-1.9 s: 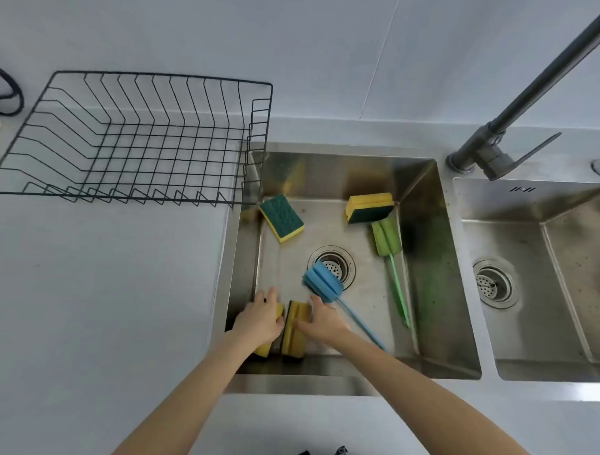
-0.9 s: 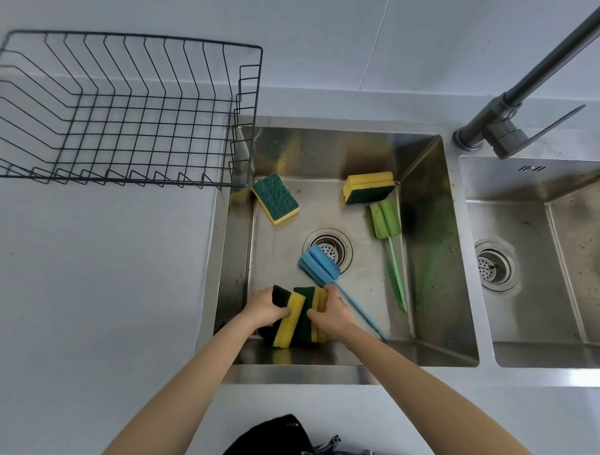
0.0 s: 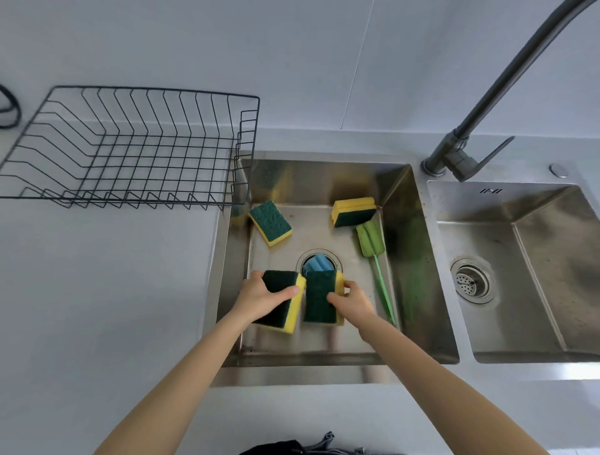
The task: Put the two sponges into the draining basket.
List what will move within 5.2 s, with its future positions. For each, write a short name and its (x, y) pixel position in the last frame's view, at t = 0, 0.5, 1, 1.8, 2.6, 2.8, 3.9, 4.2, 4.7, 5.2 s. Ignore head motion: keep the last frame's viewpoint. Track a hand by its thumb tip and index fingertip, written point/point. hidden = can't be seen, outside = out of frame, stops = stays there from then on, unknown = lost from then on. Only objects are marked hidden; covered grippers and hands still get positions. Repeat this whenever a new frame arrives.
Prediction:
dark green and yellow sponge: (280, 301) (272, 288) (230, 233) (143, 152) (153, 150) (155, 151) (185, 142) (182, 140) stops
mottled green and yellow sponge: (323, 297) (319, 276) (296, 213) (216, 130) (206, 135) (205, 133) (217, 138) (217, 138) (216, 137) (221, 141)
left hand: (297, 285)/(269, 274) (268, 268)/(261, 260) (207, 217)/(209, 201) (112, 135)/(117, 124) (129, 138)/(134, 130) (131, 139)/(135, 130) (167, 125)/(172, 123) (175, 128)/(167, 116) (187, 156)/(181, 122) (188, 139)/(179, 100)
right hand: (327, 294)/(341, 281) (326, 275)/(341, 259) (309, 207)/(315, 200) (218, 114)/(235, 126) (211, 130)/(220, 113) (199, 155)/(199, 117) (218, 159)/(208, 128) (218, 159)/(208, 129) (213, 156)/(208, 126) (225, 143)/(218, 101)

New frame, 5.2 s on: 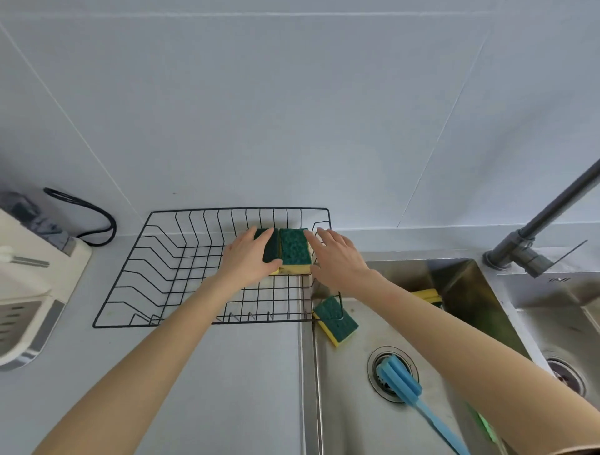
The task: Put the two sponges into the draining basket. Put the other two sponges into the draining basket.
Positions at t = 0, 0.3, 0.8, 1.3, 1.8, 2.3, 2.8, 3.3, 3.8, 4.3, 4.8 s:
green and yellow sponge: (335, 321) (335, 321) (335, 321) (335, 321) (341, 315) (337, 317) (354, 320) (382, 322) (402, 322) (364, 301) (264, 283)
dark green and yellow sponge: (427, 297) (427, 297) (427, 297) (427, 297) (418, 302) (412, 304) (409, 303) (424, 295) (442, 297) (419, 280) (333, 260)
left hand: (284, 259)/(272, 224) (331, 270)/(314, 231) (410, 295)/(393, 255) (397, 323)/(379, 292) (359, 329)/(329, 312) (345, 324)/(322, 318) (355, 331)/(341, 315) (379, 331)/(362, 315) (395, 328)/(382, 306) (353, 308)/(339, 284) (243, 289)/(236, 266)
right hand: (318, 261)/(308, 224) (373, 285)/(364, 241) (439, 311)/(428, 266) (442, 323)/(431, 287) (428, 312)/(416, 283) (422, 307)/(409, 287) (420, 306)/(410, 287) (434, 295)/(431, 273) (454, 287)/(456, 273) (438, 266)/(438, 262) (344, 244)/(349, 243)

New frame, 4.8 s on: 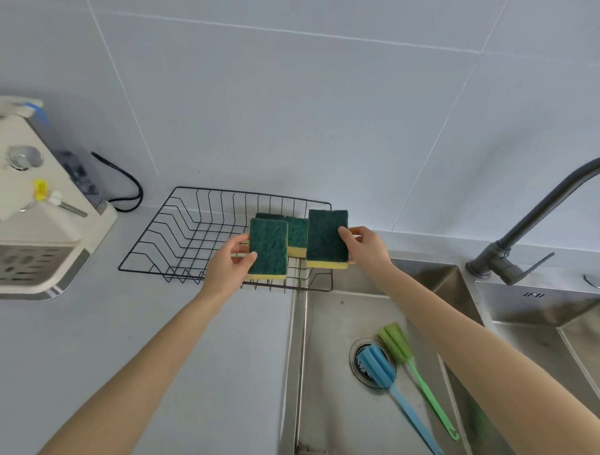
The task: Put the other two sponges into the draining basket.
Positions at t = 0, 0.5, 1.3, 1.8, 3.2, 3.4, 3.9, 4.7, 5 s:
green and yellow sponge: (268, 249) (206, 224) (190, 223) (189, 224) (186, 224) (188, 223) (201, 227) (206, 226) (209, 227)
dark green and yellow sponge: (328, 238) (261, 227) (230, 227) (231, 226) (226, 234) (232, 237) (240, 233) (237, 232) (235, 228)
left hand: (250, 249)/(247, 231) (188, 225)/(187, 211) (172, 224)/(171, 212) (171, 224)/(172, 212) (168, 224)/(169, 212) (171, 223)/(170, 211) (184, 225)/(183, 214) (211, 241)/(200, 216) (211, 240)/(206, 220)
right hand: (339, 224)/(344, 227) (269, 213)/(279, 218) (233, 216)/(243, 210) (232, 248)/(213, 221) (228, 262)/(221, 238) (234, 266)/(228, 241) (239, 258)/(237, 231) (239, 251)/(241, 223) (236, 241)/(238, 213)

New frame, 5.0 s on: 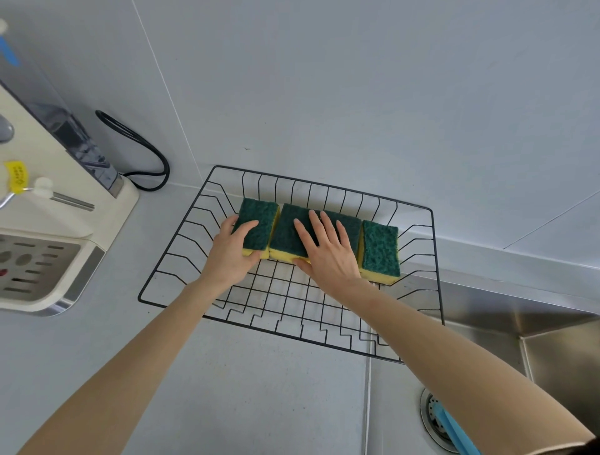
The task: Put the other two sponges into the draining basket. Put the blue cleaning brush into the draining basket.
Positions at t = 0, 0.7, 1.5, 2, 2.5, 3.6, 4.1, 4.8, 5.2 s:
blue sponge-head cleaning brush: (458, 436) (458, 436) (458, 436) (458, 436) (458, 436) (454, 453) (460, 441) (503, 420) (517, 397)
left hand: (261, 250)/(255, 217) (267, 253)/(260, 215) (380, 295)/(375, 233) (524, 419)/(511, 337) outside/(546, 384) outside/(471, 417) outside/(459, 407) outside/(484, 420) outside/(500, 410)
right hand: (294, 253)/(298, 212) (298, 258)/(302, 213) (448, 310)/(457, 250) (557, 408)/(564, 340) outside/(563, 399) outside outside outside outside

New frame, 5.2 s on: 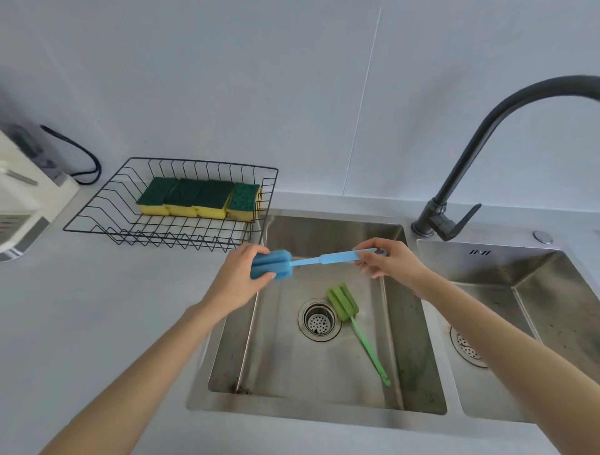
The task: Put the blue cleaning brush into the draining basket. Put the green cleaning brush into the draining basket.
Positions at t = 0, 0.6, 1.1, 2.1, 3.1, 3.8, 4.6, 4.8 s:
blue sponge-head cleaning brush: (309, 262) (263, 207) (253, 206) stops
green sponge-head cleaning brush: (355, 326) (355, 326) (355, 326) (355, 326) (355, 326) (355, 326) (343, 303) (338, 295)
left hand: (271, 268)/(267, 248) (227, 212)/(224, 192) (223, 214)/(220, 199) (234, 214)/(231, 193) (335, 295)/(345, 279) (336, 317)/(346, 297) (325, 297)/(338, 267) (321, 290)/(333, 262)
right hand: (357, 251)/(352, 250) (318, 190)/(312, 192) (300, 187)/(294, 189) (299, 208)/(310, 202) (366, 312)/(372, 304) (365, 344)/(366, 342) (356, 315)/(356, 317) (356, 307)/(353, 308)

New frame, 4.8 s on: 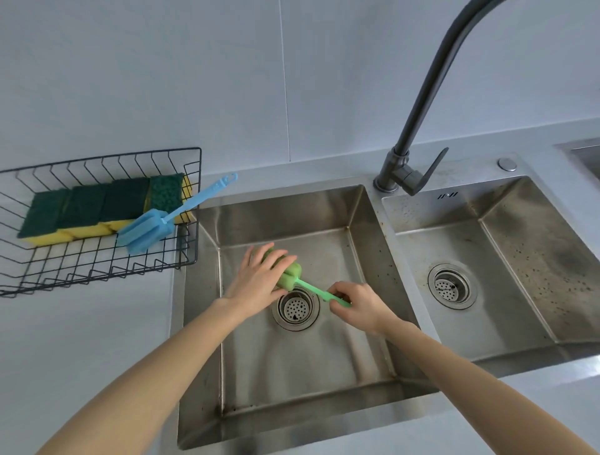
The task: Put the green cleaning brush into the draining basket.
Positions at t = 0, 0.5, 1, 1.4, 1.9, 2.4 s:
green sponge-head cleaning brush: (308, 286) (284, 253) (206, 223) (175, 223) (177, 236) (180, 239)
left hand: (288, 287)/(294, 251) (255, 272)/(251, 232) (164, 256)/(143, 214) (139, 250)/(122, 214) (138, 258)/(134, 233) (140, 259)/(144, 233)
right hand: (330, 298)/(327, 298) (325, 261)/(320, 256) (260, 205)/(254, 207) (223, 194)/(218, 193) (217, 205)/(216, 206) (220, 207)/(221, 208)

